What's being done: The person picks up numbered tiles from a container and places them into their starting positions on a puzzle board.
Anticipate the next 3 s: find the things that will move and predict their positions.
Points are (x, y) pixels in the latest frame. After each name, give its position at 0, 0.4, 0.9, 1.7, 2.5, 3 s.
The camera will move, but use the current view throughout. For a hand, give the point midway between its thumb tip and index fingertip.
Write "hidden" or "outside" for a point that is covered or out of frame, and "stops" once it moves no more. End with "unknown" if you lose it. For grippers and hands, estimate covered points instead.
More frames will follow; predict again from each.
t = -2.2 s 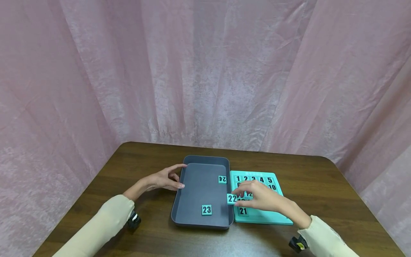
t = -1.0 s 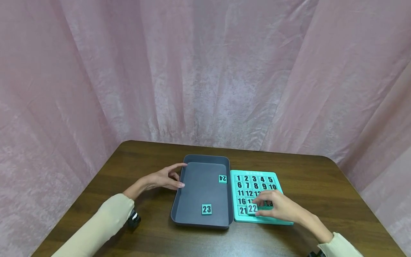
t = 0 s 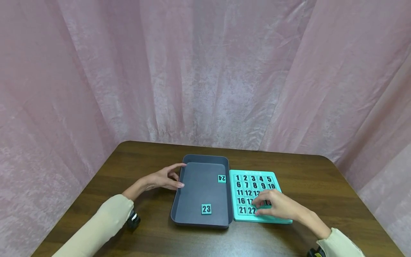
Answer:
turquoise number 23 tile: (206, 209) (206, 209) (206, 209) (206, 209) (216, 201) (236, 202)
right hand: (250, 209) (237, 200) (213, 207) (207, 210) (217, 201) (236, 201)

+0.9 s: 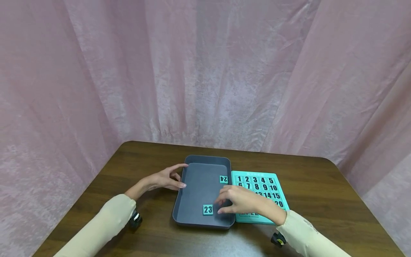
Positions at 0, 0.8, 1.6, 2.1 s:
turquoise number 23 tile: (208, 210) (208, 210) (218, 201) (238, 203)
right hand: (215, 208) (208, 210) (218, 201) (237, 201)

